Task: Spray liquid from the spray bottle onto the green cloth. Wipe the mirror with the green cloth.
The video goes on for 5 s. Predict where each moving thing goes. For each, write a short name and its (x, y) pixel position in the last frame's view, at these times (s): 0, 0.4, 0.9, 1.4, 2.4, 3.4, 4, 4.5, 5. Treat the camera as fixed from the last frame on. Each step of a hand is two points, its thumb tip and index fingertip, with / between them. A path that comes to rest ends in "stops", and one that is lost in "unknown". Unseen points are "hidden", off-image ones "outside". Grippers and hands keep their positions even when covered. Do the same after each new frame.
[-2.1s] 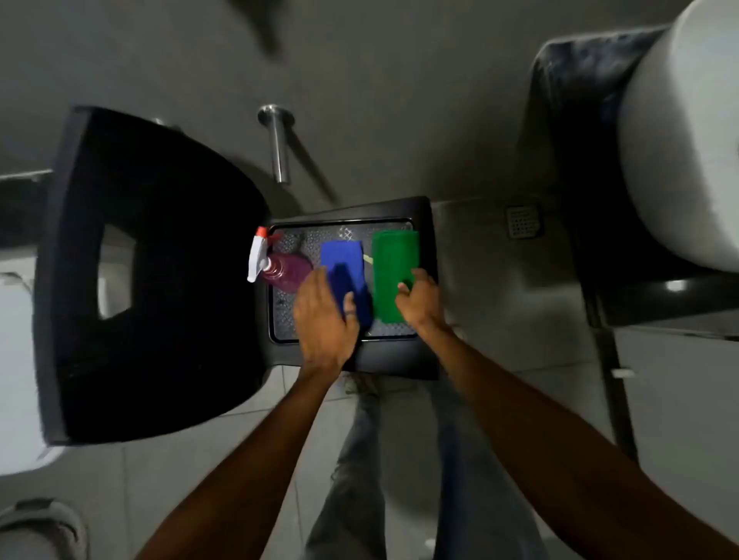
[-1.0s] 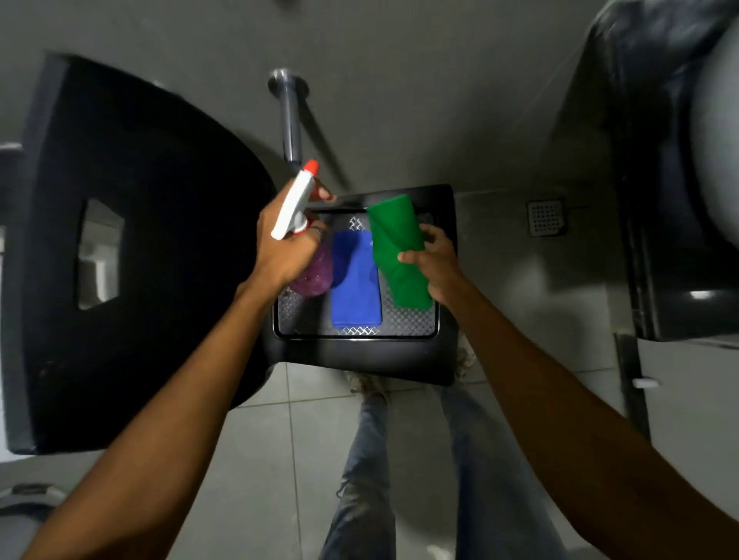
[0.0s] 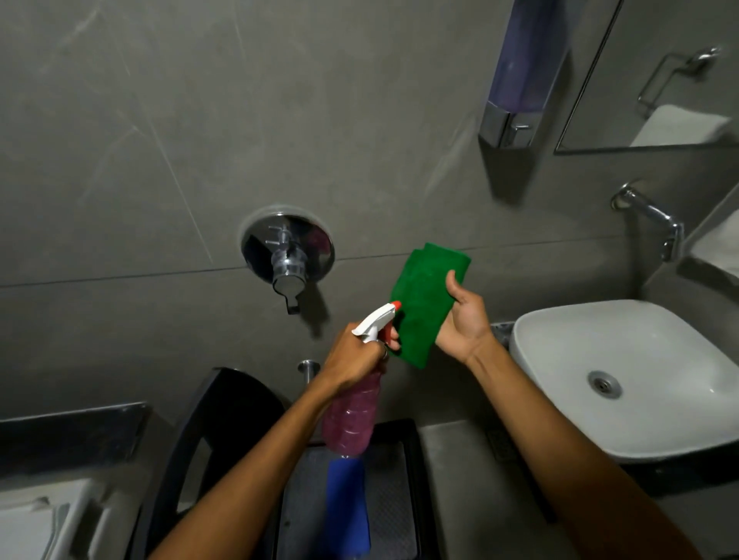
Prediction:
pink spray bottle: (356, 395) (344, 429) (335, 447) (302, 478) hidden hidden hidden hidden hidden
green cloth: (427, 303) (426, 312) (415, 345) (394, 422) (522, 284) (626, 77) outside outside outside
left hand: (375, 351)/(395, 338) (365, 386)/(385, 368) (350, 423)/(356, 391) (313, 473)/(295, 466) (522, 296)/(527, 297) outside outside outside outside
right hand: (447, 272)/(411, 280) (443, 284)/(416, 287) (429, 322)/(404, 328) (405, 397)/(386, 402) (524, 285)/(503, 268) (611, 72)/(640, 24) outside outside outside

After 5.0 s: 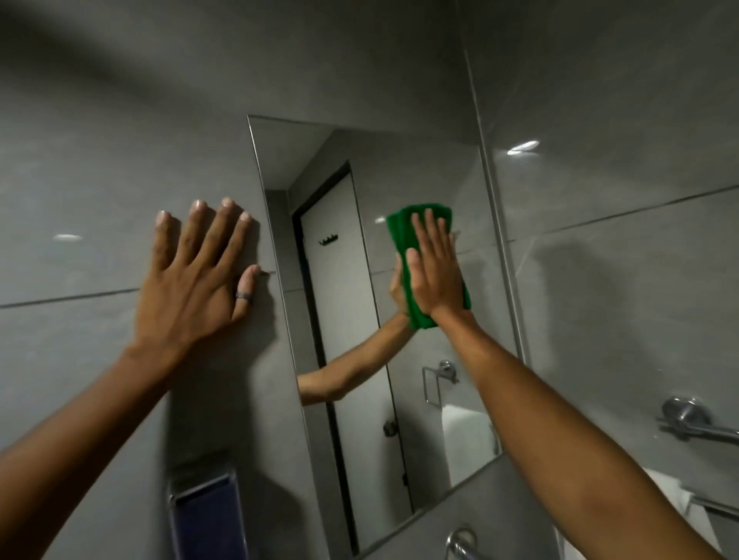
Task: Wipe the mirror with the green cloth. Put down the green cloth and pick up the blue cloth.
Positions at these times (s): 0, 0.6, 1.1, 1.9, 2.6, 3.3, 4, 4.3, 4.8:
green cloth: (426, 266) (469, 206) (332, 171) (318, 559) hidden hidden hidden hidden hidden
left hand: (255, 271)/(237, 212) (255, 275)/(235, 215) (251, 275)/(234, 219) (142, 477)/(156, 409) unknown
right hand: (413, 249)/(418, 218) (462, 180)/(476, 160) (295, 163)/(301, 117) (349, 478)/(297, 479) outside unknown

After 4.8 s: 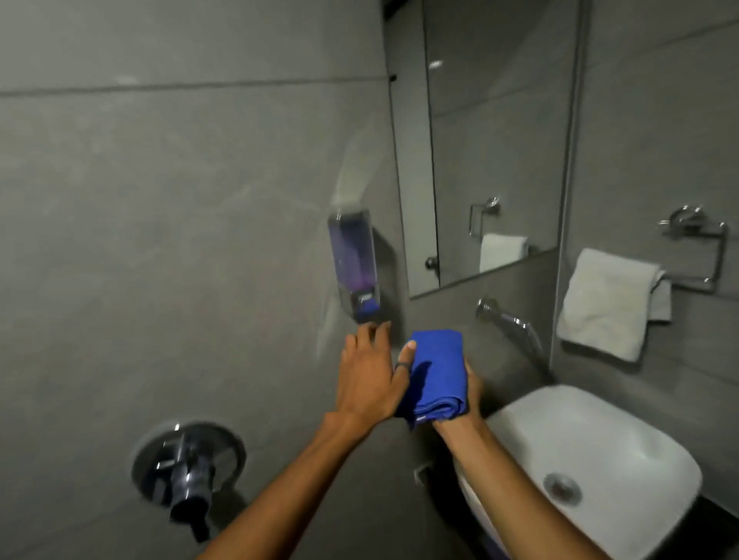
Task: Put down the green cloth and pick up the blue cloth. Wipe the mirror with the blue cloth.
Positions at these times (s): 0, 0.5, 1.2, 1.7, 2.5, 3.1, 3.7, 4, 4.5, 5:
blue cloth: (435, 374) (428, 238) (533, 210) (456, 216) (533, 114) (435, 94) outside (556, 61) (428, 67) (436, 228)
left hand: (408, 344)/(387, 326) (384, 159)/(372, 119) (382, 160)/(375, 110) (384, 157)/(375, 108) (376, 107)/(371, 53) (378, 105)/(359, 51) (374, 109)/(353, 52) (370, 112)/(354, 54) (374, 106)/(354, 58) (444, 239)/(424, 248)
right hand: (457, 356)/(422, 352) (409, 234)/(421, 208) (530, 205)/(546, 189) (430, 217)/(445, 190) (526, 104)/(543, 78) (406, 88)/(418, 46) outside (554, 43)/(573, 18) (414, 49)/(411, 17) (469, 204)/(418, 209)

